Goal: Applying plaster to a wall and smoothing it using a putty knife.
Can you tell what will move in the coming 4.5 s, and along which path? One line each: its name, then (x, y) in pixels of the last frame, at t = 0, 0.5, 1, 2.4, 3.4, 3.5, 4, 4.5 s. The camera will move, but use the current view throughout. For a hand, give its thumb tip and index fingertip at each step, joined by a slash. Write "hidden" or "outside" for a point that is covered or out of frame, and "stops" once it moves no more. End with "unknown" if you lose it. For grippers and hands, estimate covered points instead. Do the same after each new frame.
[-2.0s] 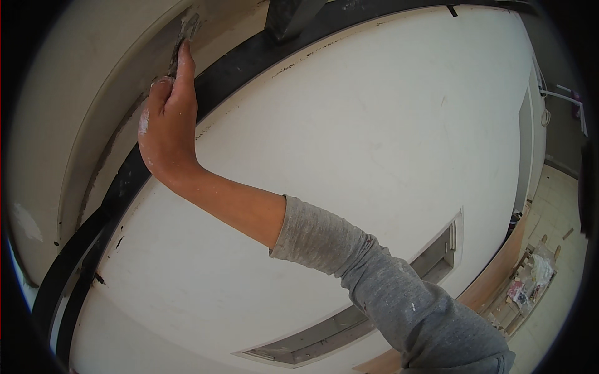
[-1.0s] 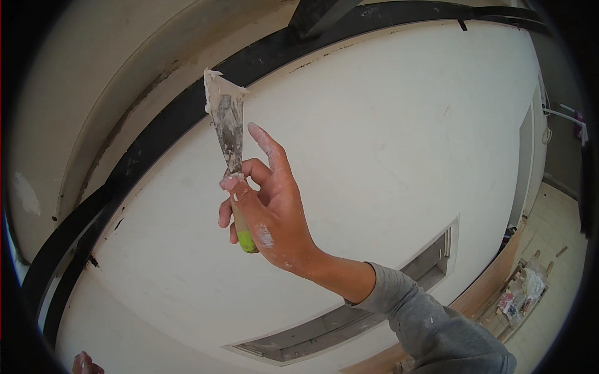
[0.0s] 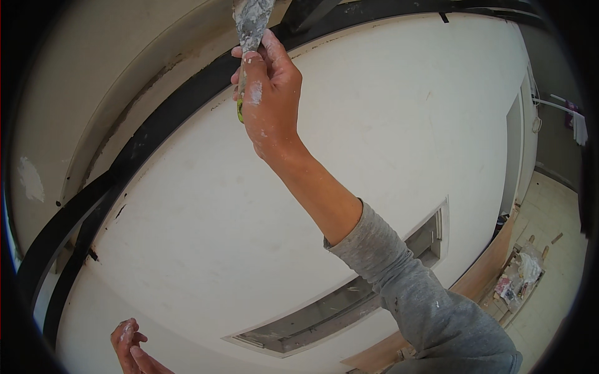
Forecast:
putty knife with green-tipped handle: (249, 45) (219, 54) (230, 22) (256, 16) (254, 16) (248, 19) (212, 41) (238, 21)
left hand: (131, 348)/(131, 325) (128, 345)/(128, 326) (119, 344)/(120, 328) (124, 339)/(124, 323) (132, 334)/(134, 320) stops
right hand: (248, 56)/(248, 34) (210, 69)/(222, 46) (220, 26)/(242, 16) (237, 20)/(263, 10) (238, 17)/(258, 8) (229, 11)/(253, 2) (201, 46)/(225, 27) (228, 24)/(248, 12)

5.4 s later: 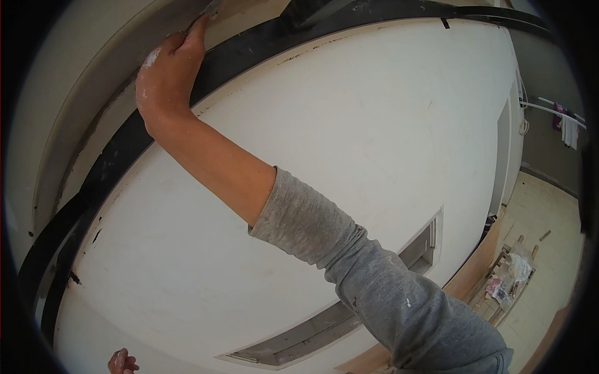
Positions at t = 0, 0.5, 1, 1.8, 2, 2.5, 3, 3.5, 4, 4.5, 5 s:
putty knife with green-tipped handle: (190, 30) (210, 19) (232, 10) (214, 14) (210, 15) outside (234, 6) (209, 30) (203, 35) (196, 40) (184, 20)
right hand: (181, 33)/(210, 12) outside (212, 15)/outside outside (195, 22)/(224, 6) outside (212, 14)/outside (191, 39)/(226, 15) (238, 4)/outside (185, 44)/(212, 20) (167, 26)/(207, 1)

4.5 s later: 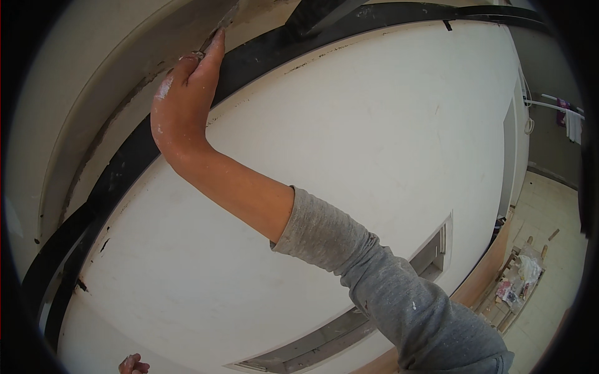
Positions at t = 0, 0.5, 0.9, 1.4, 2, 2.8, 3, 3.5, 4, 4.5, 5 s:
putty knife with green-tipped handle: (203, 50) (190, 30) (224, 19) (215, 28) (202, 32) (231, 8) (127, 89) (367, 301) (428, 324) (425, 321) (415, 282)
left hand: (132, 371)/(136, 358) (128, 370)/(130, 356) outside/(125, 360) outside/(119, 363) outside/(118, 364) outside/(121, 363) outside/(126, 366) (274, 362)/(276, 361) (398, 348)/(404, 346) (391, 352)/(401, 348) (397, 352)/(399, 349)
right hand: (193, 55)/(219, 31) (173, 37)/(213, 11) (203, 26)/(243, 11) (196, 32)/(236, 14) (174, 48)/(215, 19) (207, 18)/outside (121, 111)/(147, 66) (377, 316)/(367, 293) (432, 326)/(427, 326) (430, 325)/(426, 319) (422, 287)/(413, 280)

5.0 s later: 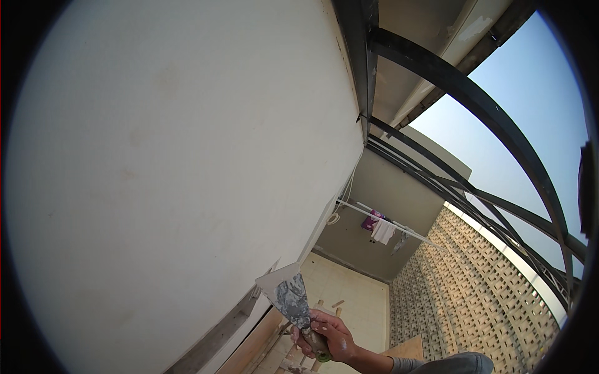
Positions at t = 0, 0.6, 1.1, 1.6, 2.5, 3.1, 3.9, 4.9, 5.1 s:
putty knife with green-tipped handle: (301, 320) (367, 16) (372, 9) outside (287, 144) (254, 357) outside outside outside
left hand: outside outside outside outside outside outside/(273, 364) outside/(294, 370) outside outside
right hand: (313, 324)/(297, 318) (414, 25)/(404, 8) (405, 18)/(404, 10) (412, 7)/(404, 3) (364, 149)/(343, 109) (290, 359)/(283, 355) (315, 340)/(312, 343) (292, 361)/(279, 368) (292, 366)/(280, 373)

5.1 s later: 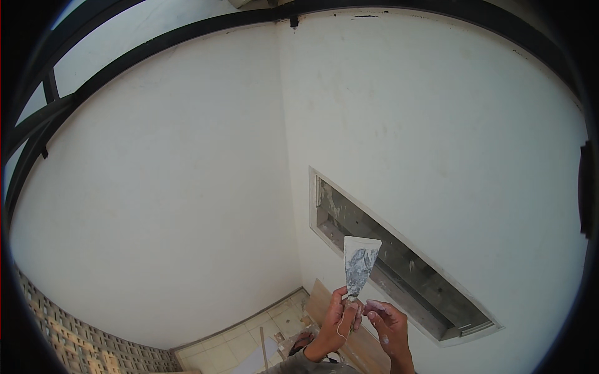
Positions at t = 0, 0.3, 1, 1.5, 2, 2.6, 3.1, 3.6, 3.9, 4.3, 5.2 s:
putty knife with green-tipped handle: (354, 292) (340, 291) (310, 356) (312, 348) (316, 352) (330, 354) stops
black and yellow screwdriver: hidden hidden outside outside outside outside (367, 359) (349, 347) (344, 328) (337, 315) (339, 311)
left hand: (358, 303)/(354, 289) (362, 298)/(358, 299) (310, 360)/(307, 356) (309, 353)/(310, 347) (310, 354)/(310, 341) (328, 355)/(328, 350) (291, 325)/(292, 324) (264, 346)/(267, 341) (265, 343)/(266, 340) (292, 342)/(286, 343) (310, 336)/(302, 334)
right hand: (371, 314)/(369, 304) (361, 322)/(362, 329) outside outside outside outside (361, 367)/(363, 370) (348, 353)/(350, 354) (342, 334)/(346, 335) (332, 319)/(338, 319) (333, 319)/(341, 313)

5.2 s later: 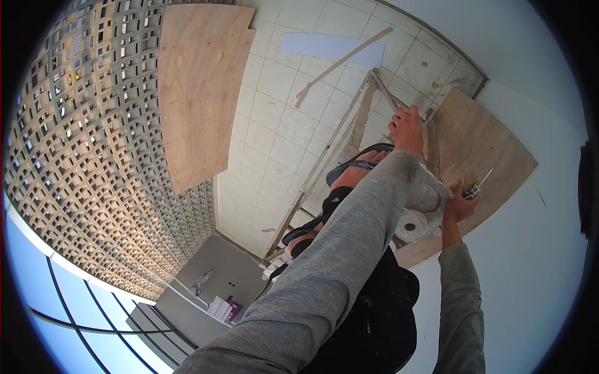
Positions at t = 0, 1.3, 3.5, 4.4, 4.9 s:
black and yellow screwdriver: (476, 187) (487, 188) hidden (262, 235) (265, 234)
roll of white tape: (410, 225) (410, 225) (410, 225) (482, 223) (440, 227)
left hand: (413, 134)/(409, 114) (423, 146)/(421, 122) (291, 88)/(298, 80) (488, 256)/(502, 255) (471, 271)/(492, 278)
right hand: (461, 179)/(472, 192) (476, 187)/(481, 192) unknown

